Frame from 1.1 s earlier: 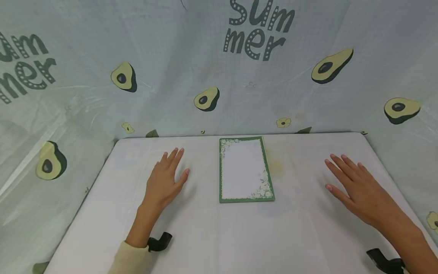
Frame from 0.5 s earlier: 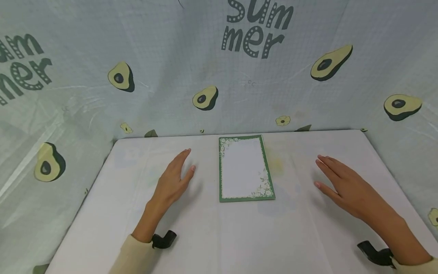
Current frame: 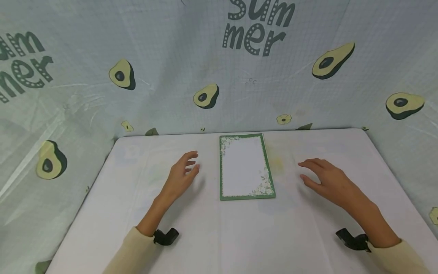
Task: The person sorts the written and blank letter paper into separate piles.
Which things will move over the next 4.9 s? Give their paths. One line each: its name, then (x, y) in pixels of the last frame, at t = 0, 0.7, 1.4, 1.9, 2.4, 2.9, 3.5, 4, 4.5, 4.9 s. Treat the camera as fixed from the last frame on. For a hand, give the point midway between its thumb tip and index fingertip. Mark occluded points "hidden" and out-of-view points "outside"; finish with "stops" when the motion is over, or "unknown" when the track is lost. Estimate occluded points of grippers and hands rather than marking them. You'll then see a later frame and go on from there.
green-bordered letter paper: (245, 166) (245, 166) (245, 166) (243, 165) (239, 166) (238, 165) (239, 158) (245, 155) (261, 154) (269, 153)
left hand: (196, 159) (207, 160) (210, 160) (213, 160) (213, 159) (212, 157) (212, 153) (217, 150) (231, 148) (239, 146)
right hand: (297, 173) (281, 167) (268, 159) (263, 159) (260, 160) (256, 158) (260, 152) (267, 151) (283, 151) (292, 151)

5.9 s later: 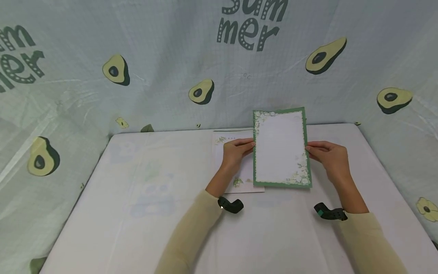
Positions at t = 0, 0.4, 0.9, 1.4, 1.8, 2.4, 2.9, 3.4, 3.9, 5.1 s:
green-bordered letter paper: (281, 148) (286, 149) (292, 152) (295, 156) (296, 160) stops
left hand: (250, 142) (256, 144) (261, 147) (266, 148) (268, 153) (264, 153) (250, 145) (220, 150) (204, 155) (209, 159)
right hand: (305, 146) (310, 145) (313, 146) (315, 150) (315, 153) (316, 154) (310, 152) (281, 155) (259, 158) (258, 157)

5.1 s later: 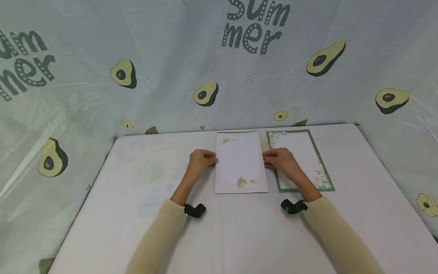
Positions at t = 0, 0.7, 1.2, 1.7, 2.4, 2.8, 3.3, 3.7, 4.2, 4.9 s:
pale pink letter paper with floral print: (240, 162) (238, 162) (238, 161) (235, 154) (223, 149) (216, 147) (208, 149) (203, 150) (197, 159) (190, 160)
left hand: (214, 159) (213, 157) (214, 155) (209, 151) (196, 150) (189, 149) (180, 150) (176, 150) (172, 156) (165, 158)
right hand: (261, 157) (259, 156) (256, 154) (255, 148) (244, 145) (238, 144) (230, 145) (225, 146) (217, 154) (209, 153)

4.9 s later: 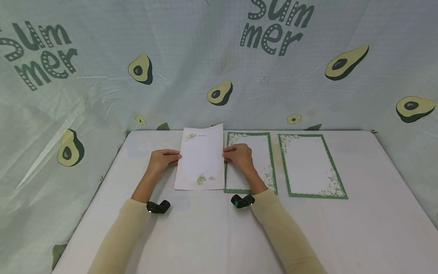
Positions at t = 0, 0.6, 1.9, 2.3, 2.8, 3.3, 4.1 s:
left hand: (177, 154) (173, 156) (200, 155) (213, 157) (223, 157) (225, 158) (227, 155)
right hand: (220, 153) (215, 155) (267, 151) (280, 159) (272, 159) stops

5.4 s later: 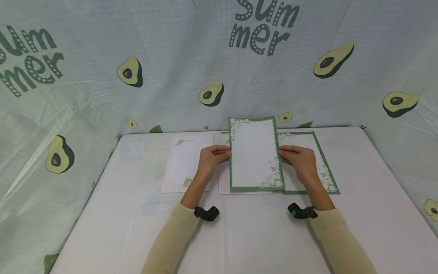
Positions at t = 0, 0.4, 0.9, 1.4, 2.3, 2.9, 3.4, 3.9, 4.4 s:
green-bordered letter paper: (255, 155) (259, 154) (262, 153) (267, 150) (278, 148) (286, 150) (291, 150) (295, 151) (299, 151)
left hand: (227, 151) (231, 151) (233, 150) (238, 149) (248, 148) (256, 149) (260, 149) (264, 150) (267, 150)
right hand: (277, 149) (282, 149) (284, 149) (291, 147) (304, 147) (312, 148) (318, 147) (322, 148) (326, 148)

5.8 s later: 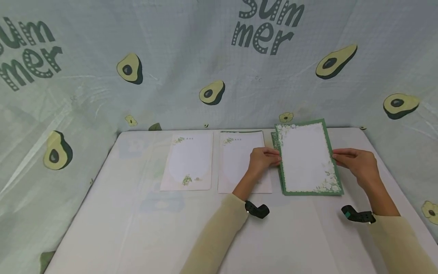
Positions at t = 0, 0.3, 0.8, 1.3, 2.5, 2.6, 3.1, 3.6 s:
left hand: (277, 156) (277, 157) (277, 161) (274, 159) (218, 157) stops
right hand: (331, 154) (330, 154) (326, 157) (326, 157) (267, 159) stops

